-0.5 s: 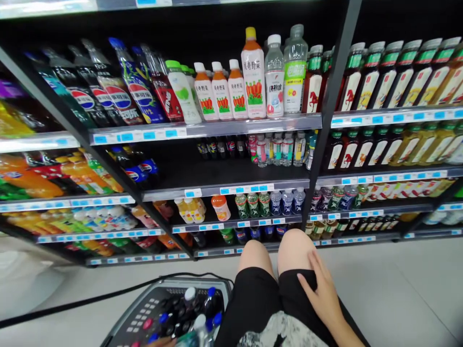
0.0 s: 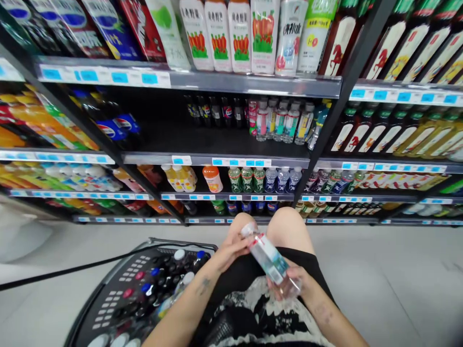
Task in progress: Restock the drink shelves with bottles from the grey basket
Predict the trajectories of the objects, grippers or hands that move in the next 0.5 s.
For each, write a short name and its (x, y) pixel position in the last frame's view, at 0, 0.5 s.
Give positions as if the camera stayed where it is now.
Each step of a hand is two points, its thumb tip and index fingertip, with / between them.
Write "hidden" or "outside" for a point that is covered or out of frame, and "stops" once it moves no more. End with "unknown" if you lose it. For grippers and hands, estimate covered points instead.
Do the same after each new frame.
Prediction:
clear water bottle with teal and white label: (270, 259) (266, 240)
left hand: (250, 243)/(257, 227) (260, 254)/(269, 248)
right hand: (287, 274)/(264, 264) (266, 275)/(270, 234)

